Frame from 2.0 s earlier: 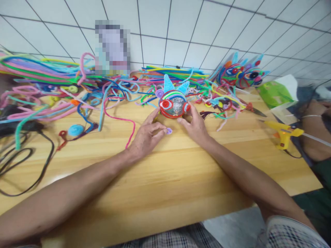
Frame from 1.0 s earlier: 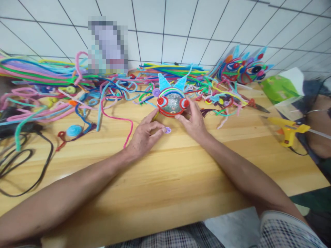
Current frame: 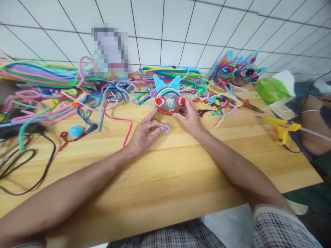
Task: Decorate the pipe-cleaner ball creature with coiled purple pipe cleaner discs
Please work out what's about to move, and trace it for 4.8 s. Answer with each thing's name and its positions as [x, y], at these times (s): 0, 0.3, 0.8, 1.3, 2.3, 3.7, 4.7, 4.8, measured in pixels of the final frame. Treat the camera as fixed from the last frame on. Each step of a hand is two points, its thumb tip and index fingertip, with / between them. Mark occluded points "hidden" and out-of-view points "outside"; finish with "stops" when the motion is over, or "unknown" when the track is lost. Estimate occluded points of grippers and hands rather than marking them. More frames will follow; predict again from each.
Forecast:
coiled purple pipe cleaner disc: [166, 129] [166, 128] [162, 125] [168, 132] [169, 138] [167, 133] [165, 129] [164, 126]
left hand: [167, 128]/[167, 129] [166, 127]/[166, 129] [162, 125]/[163, 126] [168, 133]/[168, 135] [170, 141]/[171, 141] [167, 132]/[166, 134] [163, 129]/[163, 131] [163, 128]/[162, 131]
right hand: [171, 113]/[176, 96] [173, 112]/[181, 95] [184, 120]/[187, 124] [167, 132]/[169, 135] [171, 137]/[171, 141] [167, 157]/[183, 163] [258, 84]/[251, 109] [256, 99]/[251, 114]

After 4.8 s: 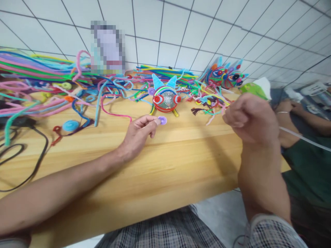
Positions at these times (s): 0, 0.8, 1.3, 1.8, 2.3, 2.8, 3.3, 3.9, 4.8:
coiled purple pipe cleaner disc: [162, 121] [164, 120] [169, 132] [170, 135] [170, 136] [171, 137] [171, 137] [166, 129] [169, 134]
left hand: [162, 122]/[160, 125] [165, 122]/[161, 125] [168, 132]/[166, 134] [168, 135]/[167, 138] [169, 136]/[168, 138] [169, 137]/[170, 139] [169, 137]/[170, 139] [165, 130]/[165, 133] [169, 135]/[169, 137]
right hand: [239, 96]/[236, 110] [214, 117]/[216, 124] [200, 120]/[200, 122] [197, 127]/[195, 126] [229, 100]/[225, 100] [218, 107]/[216, 109] [240, 88]/[231, 102] [166, 132]/[167, 134] [169, 136]/[171, 139]

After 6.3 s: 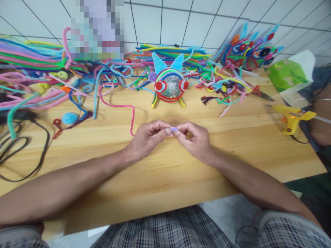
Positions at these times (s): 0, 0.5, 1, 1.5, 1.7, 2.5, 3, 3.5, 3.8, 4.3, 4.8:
right hand: [175, 131]/[176, 134] [176, 132]/[176, 125] [175, 134]/[171, 131] [174, 135]/[170, 132] [173, 135]/[171, 133] [175, 133]/[172, 133] [173, 133]/[172, 131] [174, 132]/[174, 134] [174, 132]/[174, 132] [174, 133]/[174, 133] [175, 133]/[176, 130]

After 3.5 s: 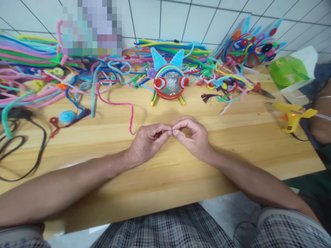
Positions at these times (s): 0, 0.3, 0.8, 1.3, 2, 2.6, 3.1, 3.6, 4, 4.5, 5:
left hand: [171, 133]/[174, 135] [171, 133]/[174, 134] [170, 134]/[174, 135] [171, 133]/[174, 134] [171, 133]/[174, 134] [173, 128]/[171, 130] [171, 128]/[171, 126] [173, 129]/[170, 130] stops
right hand: [174, 131]/[174, 132] [173, 131]/[174, 130] [174, 131]/[174, 131] [175, 131]/[175, 128] [174, 131]/[174, 130] [173, 128]/[173, 129] [173, 126]/[175, 124] [175, 126]/[173, 127] [176, 124]/[175, 125] [172, 128]/[175, 129] [174, 127]/[173, 127]

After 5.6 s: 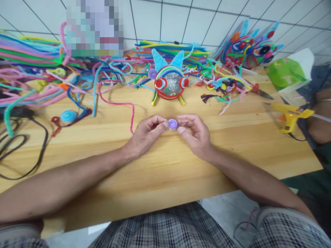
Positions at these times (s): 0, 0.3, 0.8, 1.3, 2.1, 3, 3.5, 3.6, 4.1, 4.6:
right hand: [177, 128]/[176, 118] [175, 127]/[173, 122] [173, 129]/[171, 125] [173, 127]/[174, 121] [170, 130]/[173, 124] [172, 126]/[176, 129] stops

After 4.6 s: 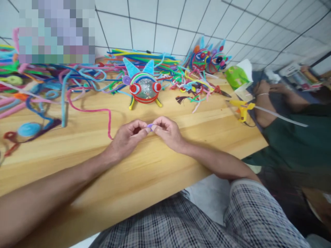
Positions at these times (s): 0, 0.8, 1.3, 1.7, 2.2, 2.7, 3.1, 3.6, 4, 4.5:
coiled purple pipe cleaner disc: [150, 127] [149, 126] [145, 124] [144, 123] [145, 123] [145, 123] [148, 124] stops
yellow hot glue gun: [243, 107] [243, 107] [243, 107] [245, 102] [248, 95] [187, 98] [182, 106] [180, 109] stops
left hand: [152, 129]/[149, 131] [155, 132]/[148, 128] [152, 127]/[144, 126] [151, 124]/[144, 125] [151, 124]/[143, 126] [151, 123]/[144, 127] [152, 124]/[146, 128] stops
right hand: [150, 126]/[155, 129] [148, 127]/[152, 127] [229, 120]/[231, 121] unknown

